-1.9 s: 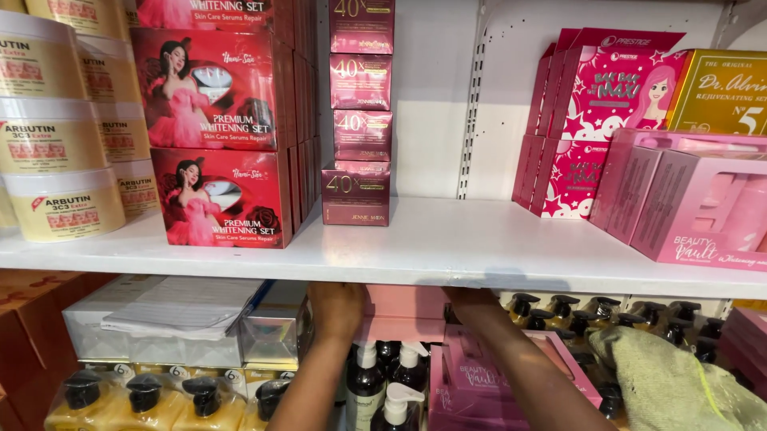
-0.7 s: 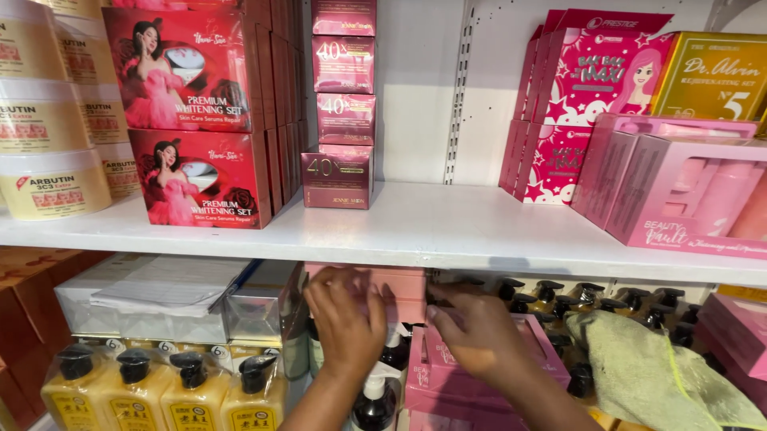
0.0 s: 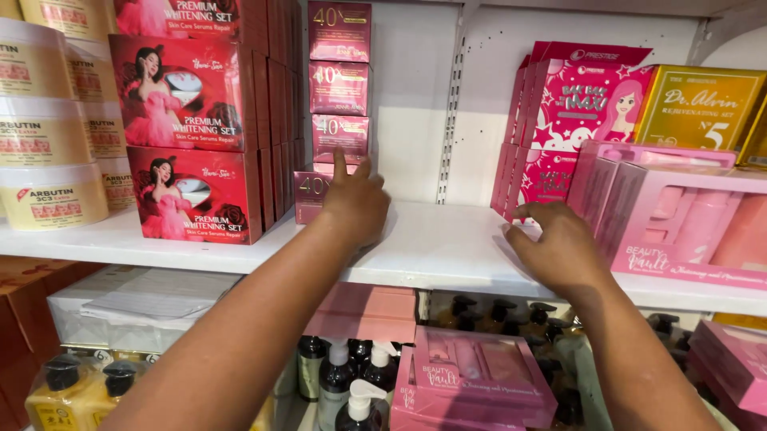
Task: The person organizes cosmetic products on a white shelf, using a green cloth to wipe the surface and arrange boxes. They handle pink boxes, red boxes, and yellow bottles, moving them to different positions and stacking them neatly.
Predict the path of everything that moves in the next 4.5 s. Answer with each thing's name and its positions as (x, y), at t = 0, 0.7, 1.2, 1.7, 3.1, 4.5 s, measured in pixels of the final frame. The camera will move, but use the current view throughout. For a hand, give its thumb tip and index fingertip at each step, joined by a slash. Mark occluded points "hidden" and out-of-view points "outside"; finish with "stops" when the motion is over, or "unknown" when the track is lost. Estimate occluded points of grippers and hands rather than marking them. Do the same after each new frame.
stack of maroon 40x boxes: (339, 89) (339, 89) (339, 89) (343, 94) (328, 100) (344, 102)
left hand: (379, 207)/(378, 197) (370, 211)/(361, 204) (383, 201)/(379, 190) (368, 214)/(383, 179) (360, 229)/(371, 186) (320, 213)/(329, 187)
right hand: (508, 231)/(518, 213) (506, 230)/(517, 214) (502, 231)/(513, 218) (504, 233)/(515, 220) (495, 250)/(509, 219) (504, 239)/(515, 223)

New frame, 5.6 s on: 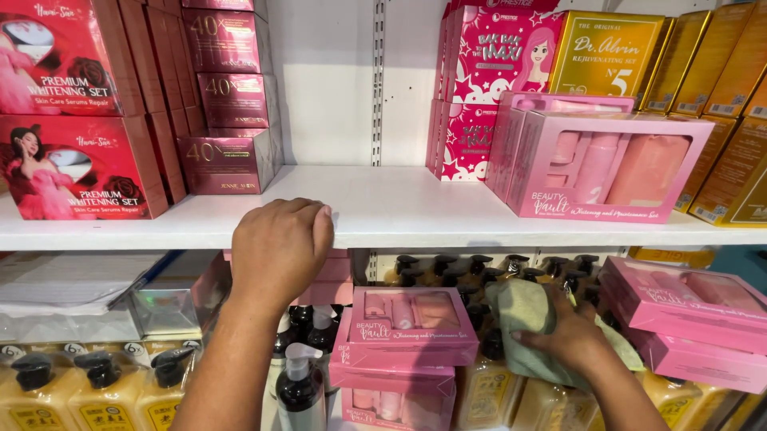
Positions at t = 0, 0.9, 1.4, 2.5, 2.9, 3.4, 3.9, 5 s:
green cloth: (539, 329) (509, 248) (420, 180) (413, 183) (377, 185) (367, 215) (301, 252) (339, 236)
left hand: (324, 210)/(319, 218) (325, 211)/(320, 221) (298, 223)/(282, 225) (260, 195)/(266, 179) (236, 202)/(244, 182) (213, 192)/(235, 184) (168, 179)/(211, 183) outside
right hand: (517, 336)/(553, 282) (509, 303)/(561, 249) (393, 184)/(412, 156) (335, 172)/(374, 152) (303, 188)/(324, 174) (328, 234)/(329, 205) (198, 255)/(245, 225) (341, 281)/(323, 254)

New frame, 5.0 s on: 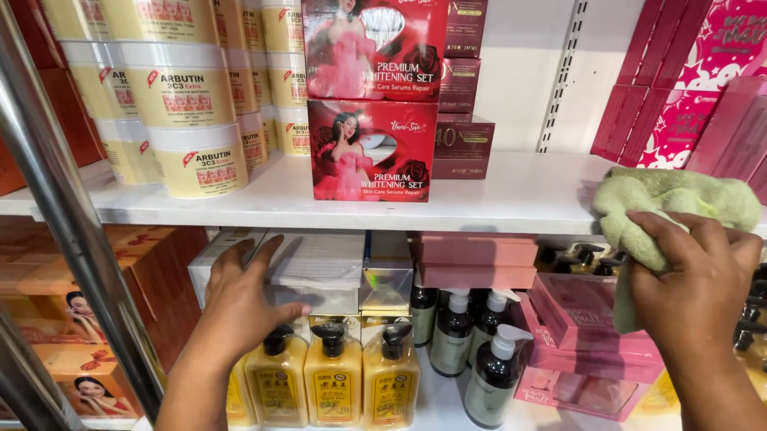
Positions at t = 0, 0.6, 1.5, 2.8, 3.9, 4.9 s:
green cloth: (665, 215) (661, 221) (663, 223) outside outside outside
spiral notepad: (312, 263) (291, 263) (310, 272) (542, 186) (588, 190) (655, 314)
blue pen: (367, 249) (367, 249) (394, 254) hidden (594, 178) (655, 364)
left hand: (307, 309)/(280, 236) (361, 286)/(389, 262) (361, 296)/(378, 264) (683, 196)/(677, 198) (615, 186)/(608, 184) (581, 372)/(577, 365)
right hand: (644, 257)/(638, 232) (623, 265)/(623, 229) (629, 272)/(627, 227) (761, 271)/(765, 226) outside outside

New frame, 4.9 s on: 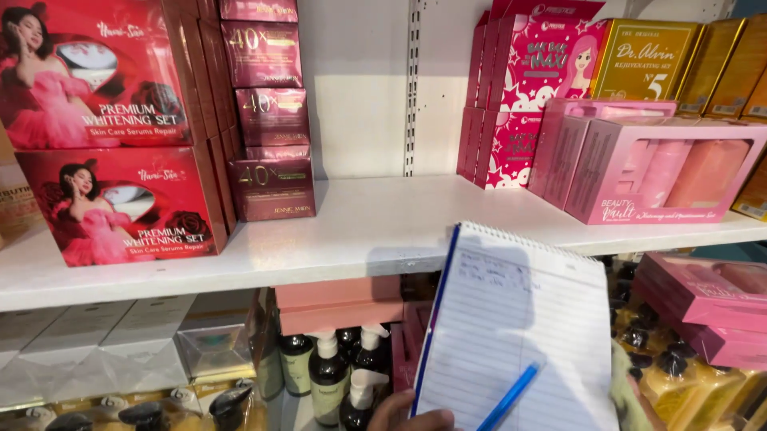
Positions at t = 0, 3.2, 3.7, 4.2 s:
spiral notepad: (521, 335) (538, 303) stops
blue pen: (508, 399) outside outside outside
left hand: (435, 421)/(433, 413) outside outside outside

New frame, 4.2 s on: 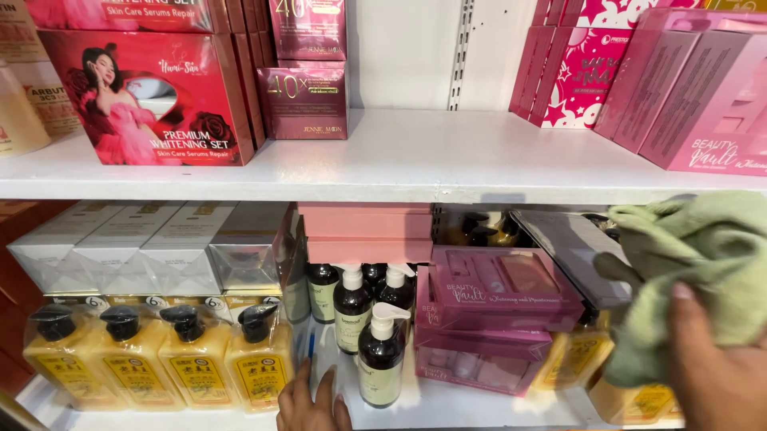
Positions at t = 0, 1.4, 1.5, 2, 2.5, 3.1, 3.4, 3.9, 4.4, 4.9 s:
green cloth: hidden (597, 314) (581, 301) (525, 232) (721, 252) (763, 285) outside stops
pink Beauty Vault box: (501, 285) (501, 285) (501, 285) (501, 285) (501, 285) (518, 281) (517, 279) (512, 235) (490, 256) (489, 234)
left hand: (339, 407)/(331, 369) (712, 298)/(691, 261) (629, 307)/(619, 250) (501, 182)/(487, 166) (688, 197)/(666, 178) (501, 317)/(480, 256) (518, 318)/(492, 269) (547, 288)/(534, 245) (523, 321)/(522, 287) (516, 290)/(505, 254)

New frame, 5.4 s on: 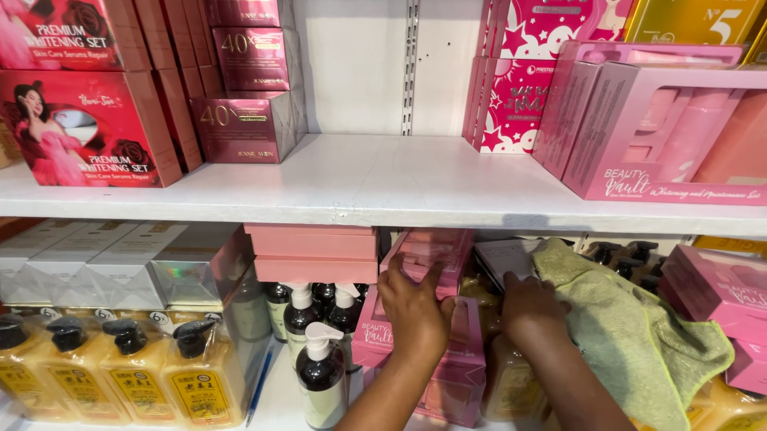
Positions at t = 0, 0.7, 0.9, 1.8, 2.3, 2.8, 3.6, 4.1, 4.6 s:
green cloth: (629, 335) (629, 335) (629, 335) (639, 329) (667, 333) (702, 358) (671, 340) (654, 313) (654, 313)
spiral notepad: (509, 261) (540, 249) (541, 247) (539, 285) (564, 290) (585, 295) (584, 275) (583, 254) (583, 254)
pink Beauty Vault box: (431, 257) (477, 256) (486, 253) (490, 259) stops
bunch of pink Beauty Vault boxes: (665, 129) (665, 129) (665, 129) (665, 129) (665, 129) (665, 129) (665, 129) (718, 115) (745, 105)
left hand: (452, 305)/(440, 264) (449, 287)/(443, 253) (433, 268)/(442, 242) (532, 278)/(537, 287) (534, 293)/(546, 275) (555, 299)/(560, 289) (626, 313)/(635, 288) (669, 161)/(585, 98) (624, 159)/(578, 96)
right hand: (496, 313)/(508, 279) (507, 299)/(517, 280) (508, 286)/(516, 272) (564, 340)/(590, 292) (697, 354)/(719, 342) (737, 363)/outside (738, 292)/outside outside (765, 157)/outside

